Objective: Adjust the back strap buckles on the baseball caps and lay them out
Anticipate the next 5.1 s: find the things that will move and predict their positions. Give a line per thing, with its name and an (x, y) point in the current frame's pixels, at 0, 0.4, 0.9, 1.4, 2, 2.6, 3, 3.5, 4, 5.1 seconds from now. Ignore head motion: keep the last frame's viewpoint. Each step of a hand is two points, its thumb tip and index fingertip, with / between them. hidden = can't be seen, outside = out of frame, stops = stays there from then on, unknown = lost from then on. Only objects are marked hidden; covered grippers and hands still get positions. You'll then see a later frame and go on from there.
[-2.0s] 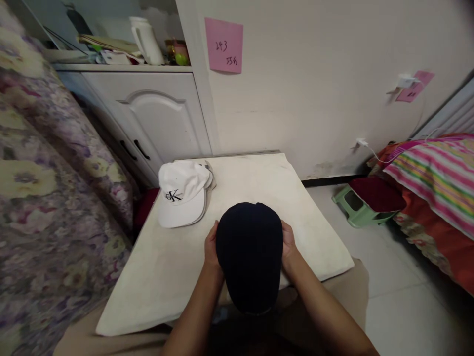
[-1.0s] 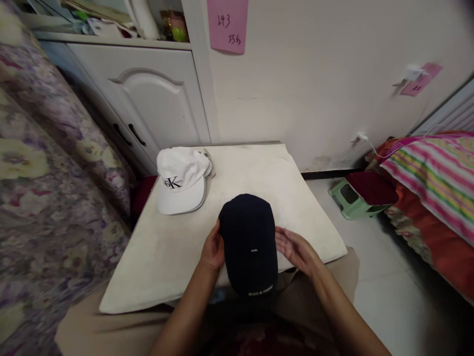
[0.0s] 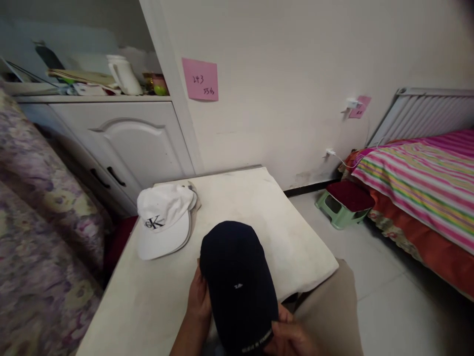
navy baseball cap: (237, 282) (256, 244) (259, 168) (263, 182) (263, 182) (260, 182) (262, 182) stops
left hand: (208, 259)/(217, 253) (211, 255)/(220, 250) (216, 258)/(219, 252) (217, 259)/(220, 253) (218, 259)/(221, 253) (219, 258)/(221, 252) (219, 258)/(222, 252) (220, 257)/(223, 253) (191, 271)/(191, 265) (153, 278)/(150, 268)
right hand: (270, 329)/(260, 304) (288, 275)/(278, 256) (275, 179)/(272, 179) (280, 189)/(277, 190) (284, 193)/(282, 193) (277, 194)/(274, 195) (279, 195)/(276, 195) (270, 209)/(270, 210) (241, 259)/(238, 258) (241, 257)/(239, 258)

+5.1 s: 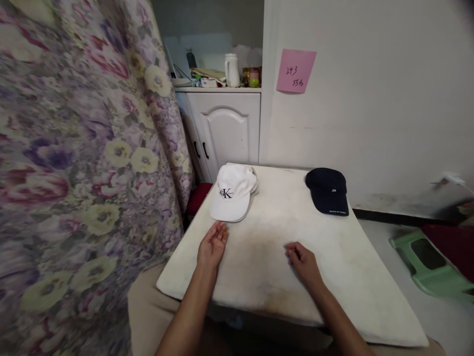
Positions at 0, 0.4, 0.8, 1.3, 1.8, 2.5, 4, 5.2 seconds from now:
white CK baseball cap: (232, 191) (232, 191) (231, 186) (232, 170) (293, 220) (294, 273) outside outside
left hand: (217, 230)/(217, 222) (217, 227)/(218, 220) (215, 210)/(217, 203) (220, 192)/(218, 181) (274, 256)/(269, 239) (258, 256)/(261, 252) (265, 314)/(265, 306) (278, 337)/(275, 335)
right hand: (289, 250)/(285, 249) (289, 251)/(285, 249) (289, 250)/(285, 248) (288, 250)/(285, 248) (335, 238)/(314, 229) (336, 258)/(322, 251) outside outside

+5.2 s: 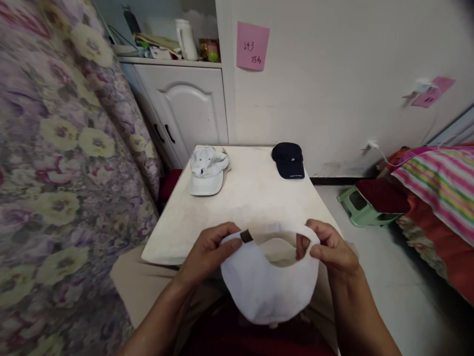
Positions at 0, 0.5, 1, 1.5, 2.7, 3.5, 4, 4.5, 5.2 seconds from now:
white CK baseball cap: (270, 279) (265, 251) (268, 277) (268, 274) (270, 272) (270, 270) (273, 267) (271, 267) (267, 271)
left hand: (241, 240)/(241, 245) (233, 213)/(233, 216) (242, 244)/(240, 252) (251, 243)/(247, 252) (246, 246)/(244, 247) (247, 243)/(247, 246) (253, 245)/(251, 252) (246, 237)/(246, 245) (246, 242)/(245, 247)
right hand: (312, 252)/(306, 247) (302, 228)/(300, 224) (306, 266)/(300, 260) (310, 260)/(307, 256) (327, 263)/(323, 270) (323, 249)/(321, 255) (305, 250)/(286, 235) (285, 221)/(286, 222) (260, 232)/(265, 245)

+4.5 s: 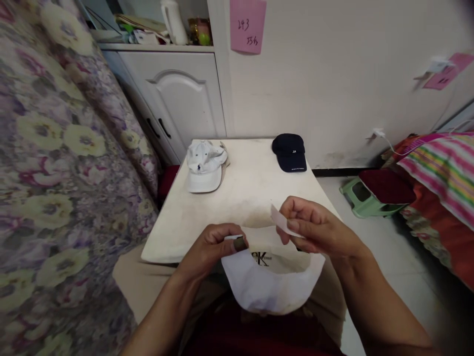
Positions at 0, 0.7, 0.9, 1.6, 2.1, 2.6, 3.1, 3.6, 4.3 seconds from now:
left hand: (245, 242)/(245, 248) (245, 246)/(245, 249) (244, 245)/(243, 249) (245, 244)/(243, 248) (247, 244)/(246, 248) (245, 244)/(244, 249) (248, 242)/(245, 249) (251, 241)/(247, 249) (238, 229)/(249, 248)
right hand: (288, 224)/(288, 225) (260, 236)/(265, 249) (261, 239)/(267, 251) (263, 238)/(270, 250) (262, 245)/(269, 257) (261, 250)/(264, 253) (258, 247)/(261, 252) (261, 245)/(266, 252) (262, 244)/(270, 252)

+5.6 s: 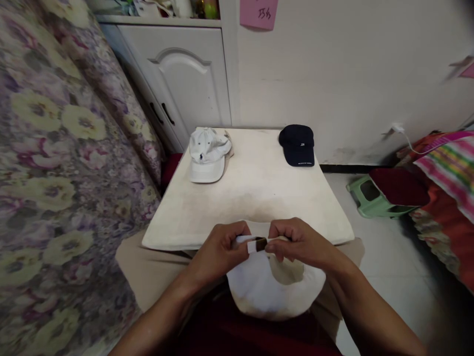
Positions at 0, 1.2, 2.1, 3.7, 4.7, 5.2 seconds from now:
white CK baseball cap: (276, 279) (275, 279) (275, 279) (273, 256) (260, 239) (261, 231)
left hand: (254, 245)/(248, 251) (265, 251)/(257, 252) (262, 244)/(256, 253) (239, 209)/(244, 203) (240, 206)/(245, 205) (241, 203)/(246, 203)
right hand: (264, 250)/(276, 254) (264, 245)/(276, 249) (261, 247)/(274, 250) (301, 197)/(293, 194) (280, 211)/(282, 205) (282, 206)/(281, 205)

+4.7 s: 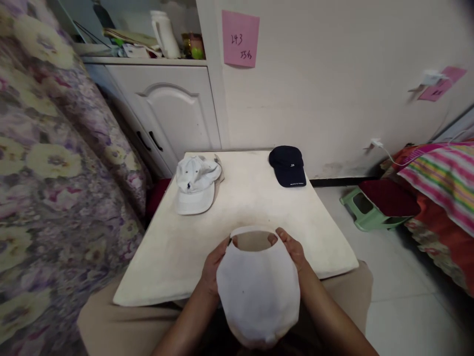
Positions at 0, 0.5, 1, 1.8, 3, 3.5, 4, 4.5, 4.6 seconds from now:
white CK baseball cap: (258, 287) (259, 273) (260, 261) (258, 265) (261, 266) (255, 262) (298, 229) (316, 217) (317, 216)
left hand: (233, 244)/(239, 242) (234, 239)/(241, 238) (231, 238)/(237, 233) (229, 230)/(239, 224) (234, 240)/(243, 234) (227, 237)/(241, 232) (260, 191)/(268, 187) (284, 187)/(287, 185) (285, 186)/(287, 184)
right hand: (278, 248)/(279, 239) (280, 240)/(278, 237) (281, 226)/(275, 217) (285, 229)/(282, 218) (291, 238)/(289, 220) (289, 283)/(277, 261) (336, 254)/(329, 234) (345, 239)/(345, 227) (344, 236)/(343, 225)

